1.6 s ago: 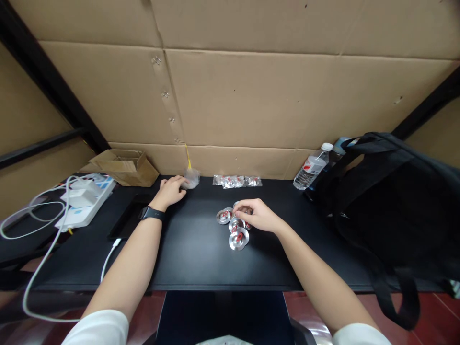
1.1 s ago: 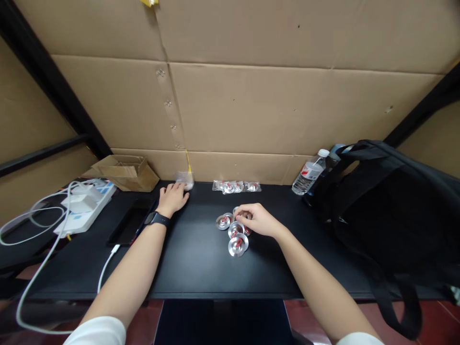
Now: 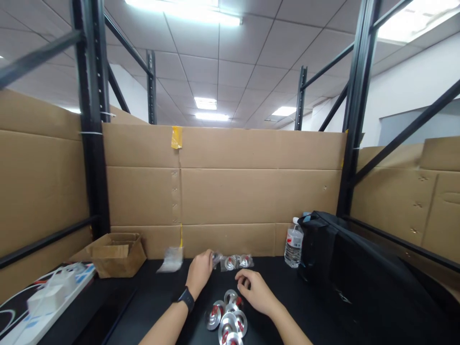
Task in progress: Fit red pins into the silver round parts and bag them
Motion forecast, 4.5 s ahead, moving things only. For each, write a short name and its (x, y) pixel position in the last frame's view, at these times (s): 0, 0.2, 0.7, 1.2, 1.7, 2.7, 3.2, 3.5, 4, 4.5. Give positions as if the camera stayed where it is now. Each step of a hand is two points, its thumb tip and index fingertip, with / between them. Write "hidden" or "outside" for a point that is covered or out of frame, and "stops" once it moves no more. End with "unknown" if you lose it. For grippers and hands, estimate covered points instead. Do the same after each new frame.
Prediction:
small clear zip bag: (216, 259) (221, 281) (219, 297) (228, 289) (222, 285) (192, 254) hidden hidden hidden hidden
silver round part: (216, 260) (222, 282) (219, 297) (229, 297) (225, 297) hidden hidden hidden hidden hidden
left hand: (212, 255)/(215, 258) (217, 271)/(224, 274) (219, 285)/(224, 280) (224, 291)/(223, 296) (221, 285)/(223, 286) (191, 269)/(197, 266) (174, 267)/(175, 266) (177, 267)/(178, 261) (178, 271)/(179, 266) (179, 271)/(180, 261)
right hand: (240, 284)/(235, 280) (232, 280)/(231, 270) (224, 304)/(222, 292) (230, 279)/(229, 287) (228, 280)/(225, 275) (229, 282)/(231, 283) (236, 301)/(225, 290) (238, 307)/(224, 294) (238, 304)/(224, 295) (240, 303)/(223, 289)

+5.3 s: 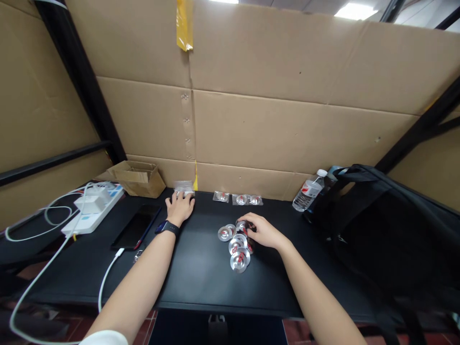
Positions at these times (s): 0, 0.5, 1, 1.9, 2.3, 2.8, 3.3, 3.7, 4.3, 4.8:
left hand: (193, 200)/(192, 196) (199, 199)/(194, 193) (196, 199)/(189, 195) (193, 196)/(185, 185) (191, 196)/(185, 183) (190, 195)/(183, 183) (192, 197)/(189, 186) (192, 195)/(189, 186) (190, 194)/(187, 186) (188, 197)/(185, 195)

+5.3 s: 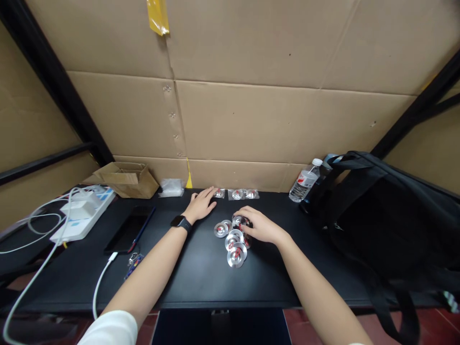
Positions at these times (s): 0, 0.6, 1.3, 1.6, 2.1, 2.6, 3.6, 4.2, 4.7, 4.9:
small clear zip bag: (218, 194) (211, 195) (233, 220) (234, 225) (240, 213) (238, 210) (235, 200) (217, 188) (171, 187) (171, 186)
silver round part: (218, 194) (212, 195) (233, 222) (234, 228) (239, 223) (238, 220) (236, 220) hidden hidden hidden
left hand: (214, 202)/(217, 190) (208, 193)/(209, 196) (232, 211)/(233, 217) (233, 210)/(235, 215) (234, 214)/(237, 210) (232, 206)/(234, 206) (239, 230)/(244, 206) (212, 198)/(217, 198) (167, 197)/(175, 192) (167, 200)/(175, 192)
right hand: (243, 227)/(233, 217) (244, 221)/(235, 215) (240, 218)/(237, 210) (241, 214)/(239, 217) (246, 207)/(245, 208) (243, 213)/(243, 199) (242, 209)/(239, 204) (242, 208)/(237, 202) (240, 212)/(236, 205) (238, 214)/(235, 207)

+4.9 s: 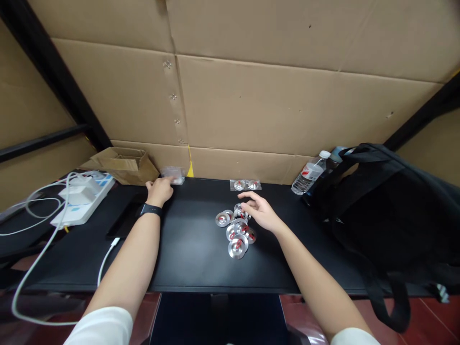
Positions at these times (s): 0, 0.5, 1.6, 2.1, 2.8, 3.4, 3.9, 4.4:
small clear zip bag: (238, 185) (238, 185) (223, 190) (238, 202) (243, 214) (242, 195) (243, 191) (182, 161)
silver round part: (239, 185) (239, 185) (223, 190) (237, 202) (240, 219) (239, 206) hidden hidden
left hand: (168, 189)/(176, 181) (172, 184)/(176, 176) (221, 195)/(221, 189) (232, 196)/(233, 196) (237, 203)/(240, 198) (230, 193)/(228, 186) (240, 211)/(245, 203) (185, 174)/(189, 173)
right hand: (242, 205)/(238, 197) (243, 206)/(239, 200) (243, 206)/(241, 200) (243, 204)/(242, 193) (245, 203)/(243, 204) (248, 200)/(253, 190) (248, 201)/(247, 185) (247, 201)/(247, 189)

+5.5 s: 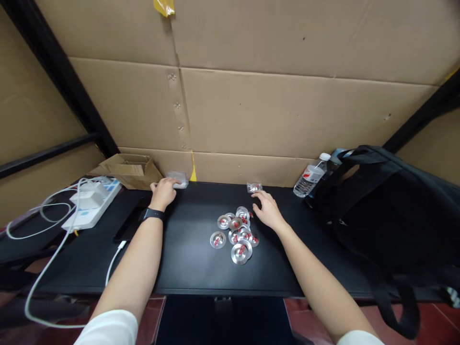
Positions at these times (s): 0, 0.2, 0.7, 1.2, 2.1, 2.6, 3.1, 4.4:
small clear zip bag: (254, 188) (253, 187) (254, 191) (256, 196) (258, 196) (246, 212) (242, 206) (244, 204)
silver round part: (254, 188) (252, 187) (254, 191) (255, 196) (252, 201) (247, 218) (241, 214) (243, 213)
left hand: (171, 191)/(181, 184) (170, 187)/(180, 182) (175, 180)/(182, 175) (209, 190)/(217, 189) (229, 195)/(233, 190) (244, 206)/(242, 200) (239, 203)/(237, 198) (245, 221)/(247, 201)
right hand: (255, 204)/(251, 196) (256, 201)/(254, 187) (258, 196)/(255, 191) (257, 198)/(256, 196) (272, 185)/(265, 187) (250, 200)/(247, 200) (251, 205)/(253, 187) (251, 201)/(250, 187)

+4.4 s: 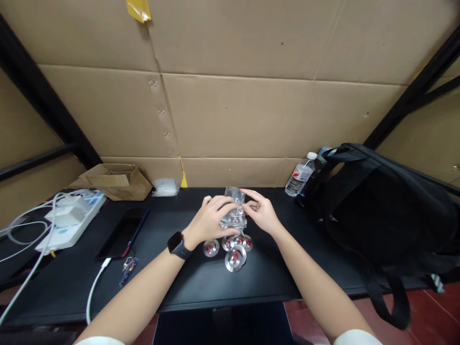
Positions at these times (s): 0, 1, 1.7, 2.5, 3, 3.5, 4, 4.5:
small clear zip bag: (234, 209) (229, 200) (163, 178) (166, 185) hidden hidden hidden hidden
silver round part: (234, 218) (243, 208) (241, 206) (241, 207) (241, 204) (241, 204) (241, 204) hidden
small red pin: hidden hidden hidden (246, 212) (246, 207) (245, 205) (251, 197) (233, 206)
left hand: (236, 226)/(238, 206) (228, 214)/(233, 214) (162, 186)/(165, 184) (164, 200)/(170, 191) (162, 191)/(169, 185) (172, 188)/(177, 182) (228, 210)/(232, 208) (231, 209)/(232, 210)
right hand: (242, 205)/(240, 191) (238, 210)/(234, 197) (238, 212)/(233, 204) (248, 209)/(240, 200) (242, 211)/(241, 207) (243, 207)/(243, 204) (247, 200)/(247, 196) (231, 217)/(230, 201)

